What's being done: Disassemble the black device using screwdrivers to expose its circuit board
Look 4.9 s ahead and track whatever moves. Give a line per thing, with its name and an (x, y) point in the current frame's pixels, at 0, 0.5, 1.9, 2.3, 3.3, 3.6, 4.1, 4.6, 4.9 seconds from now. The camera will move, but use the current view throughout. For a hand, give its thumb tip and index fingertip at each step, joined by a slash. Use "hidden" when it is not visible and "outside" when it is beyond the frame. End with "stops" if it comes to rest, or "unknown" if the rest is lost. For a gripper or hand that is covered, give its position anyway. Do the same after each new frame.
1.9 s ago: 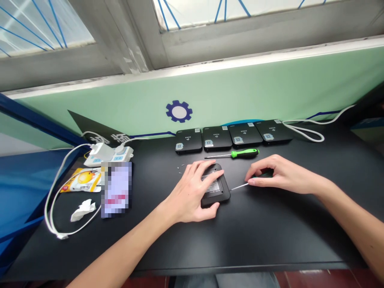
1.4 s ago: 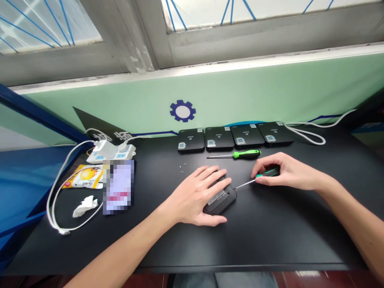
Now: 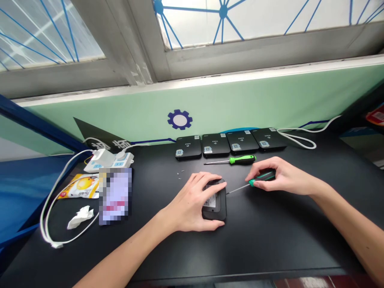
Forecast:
left hand: (220, 222)/(229, 186) (220, 219)/(226, 184) (218, 215)/(226, 186) (219, 216)/(225, 190) (220, 215)/(224, 190) (220, 217)/(222, 191) (220, 217)/(223, 188) stops
right hand: (251, 186)/(248, 184) (248, 186)/(250, 183) (245, 182)/(249, 181) (244, 186)/(251, 186) (246, 183)/(251, 185) (245, 185)/(251, 187) (247, 180)/(251, 183) stops

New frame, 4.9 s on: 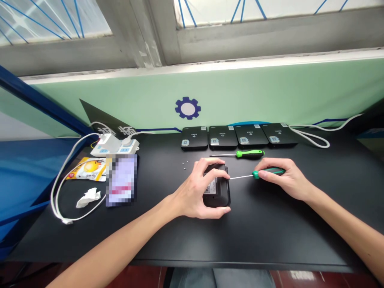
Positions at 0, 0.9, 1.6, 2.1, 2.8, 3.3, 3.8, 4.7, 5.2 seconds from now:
teal and black screwdriver: (259, 174) (259, 176) (259, 179) (259, 179) (256, 183) (254, 186) (260, 187) (258, 187) (259, 180)
left hand: (226, 208)/(229, 180) (228, 198)/(223, 175) (227, 201)/(222, 177) (227, 203)/(223, 179) (228, 209)/(224, 184) (228, 208)/(226, 183) (229, 212)/(225, 184) (233, 202)/(228, 180) (222, 181)/(216, 173)
right hand: (255, 172)/(257, 177) (254, 175)/(256, 179) (254, 179)/(258, 182) (254, 180)/(258, 183) unknown

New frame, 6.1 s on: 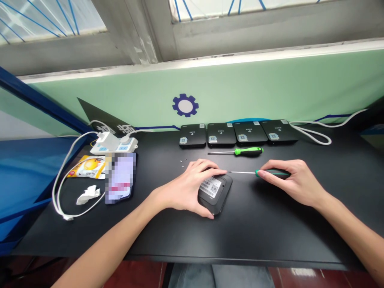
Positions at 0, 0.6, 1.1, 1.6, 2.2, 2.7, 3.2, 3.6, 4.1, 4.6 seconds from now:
teal and black screwdriver: (260, 173) (262, 178) (262, 181) (260, 183) stops
left hand: (212, 220)/(229, 174) (219, 212)/(235, 172) (220, 214)/(233, 170) (220, 215)/(231, 172) (221, 215)/(230, 173) (221, 214)/(228, 173) (221, 212)/(227, 173) stops
right hand: (258, 173)/(261, 178) (258, 178)/(265, 183) (258, 181)/(262, 184) (256, 184)/(259, 186) stops

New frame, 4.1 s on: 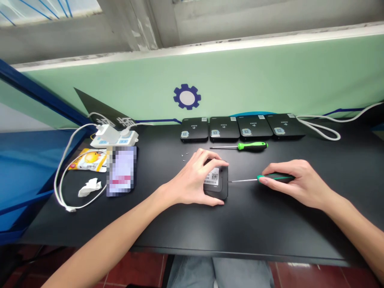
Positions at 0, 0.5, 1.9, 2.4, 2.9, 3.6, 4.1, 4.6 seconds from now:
black device with green circuit board: (216, 181) (216, 181) (214, 183) (213, 176) (211, 191) (215, 182) stops
teal and black screwdriver: (262, 178) (262, 180) (259, 182) (259, 163) (254, 165) (250, 150) (242, 161) (247, 156)
left hand: (223, 204)/(229, 166) (223, 205)/(229, 166) (222, 206)/(228, 167) (226, 190)/(220, 161) (208, 225)/(233, 181) (214, 206)/(229, 165) (218, 210)/(230, 167) (213, 205)/(229, 165)
right hand: (260, 180)/(263, 181) (260, 181)/(263, 183) (250, 185)/(264, 186) (254, 166)/(261, 169) (250, 163)/(253, 169) (252, 151)/(252, 152) (237, 160)/(237, 148) (244, 158)/(245, 149)

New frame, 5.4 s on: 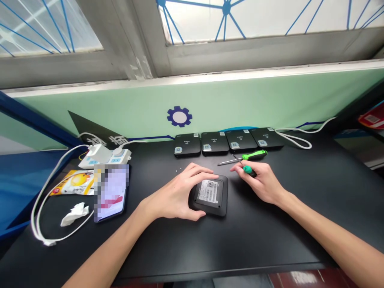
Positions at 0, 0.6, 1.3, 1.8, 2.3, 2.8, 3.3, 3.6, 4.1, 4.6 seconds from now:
black device with green circuit board: (210, 194) (213, 194) (216, 198) (216, 204) (215, 194) (211, 179) (212, 172) stops
black device cover with label: hidden hidden hidden (219, 175) (194, 155) (184, 151) (224, 198) (234, 214) (230, 214) (223, 218)
teal and black screwdriver: (247, 169) (235, 171) (236, 171) (246, 162) (235, 174) (225, 178) (246, 159) (246, 157) (249, 158) (242, 161)
left hand: (201, 213)/(220, 180) (206, 214)/(221, 176) (214, 216)/(224, 177) (216, 188)/(214, 164) (196, 162)/(194, 154) (187, 158)/(184, 151) (213, 200)/(225, 197) (225, 214)/(238, 218) (223, 225)/(228, 213) (224, 246)/(226, 205)
right hand: (235, 168)/(233, 173) (225, 175)/(223, 176) (226, 176)/(229, 176) (235, 163)/(234, 167) (227, 177)/(224, 172) (222, 180)/(213, 172) (237, 160)/(234, 155) (237, 160)/(238, 153) (241, 157)/(240, 157) (238, 163)/(235, 163)

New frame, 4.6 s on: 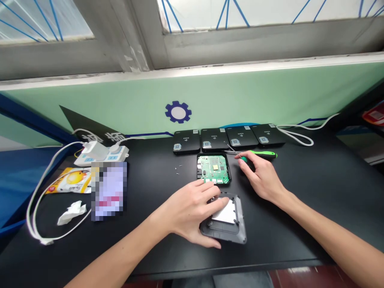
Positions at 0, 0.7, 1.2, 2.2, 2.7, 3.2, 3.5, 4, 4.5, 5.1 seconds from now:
black device cover with label: (224, 217) (220, 209) (220, 209) (221, 208) (221, 208) (221, 208) (222, 208) (219, 209) (218, 205) (215, 206)
lime green and black screwdriver: (253, 154) (253, 154) (253, 154) (253, 154) (255, 153) (257, 153) (259, 153) (257, 162) (244, 194) (231, 183)
left hand: (224, 245)/(227, 203) (223, 215)/(222, 196) (225, 213)/(225, 195) (226, 213)/(226, 195) (225, 214)/(225, 195) (226, 214)/(226, 195) (226, 213)/(226, 194) (225, 215)/(222, 198) (230, 220)/(228, 194) (209, 187)/(205, 196)
right hand: (239, 161)/(235, 160) (239, 164)/(239, 161) (238, 165)/(238, 161) (247, 164)/(240, 158) (252, 152)/(250, 151) (251, 154)/(254, 152) (252, 150)/(248, 153) (252, 160)/(247, 160) (246, 188)/(233, 180) (233, 181)/(236, 175)

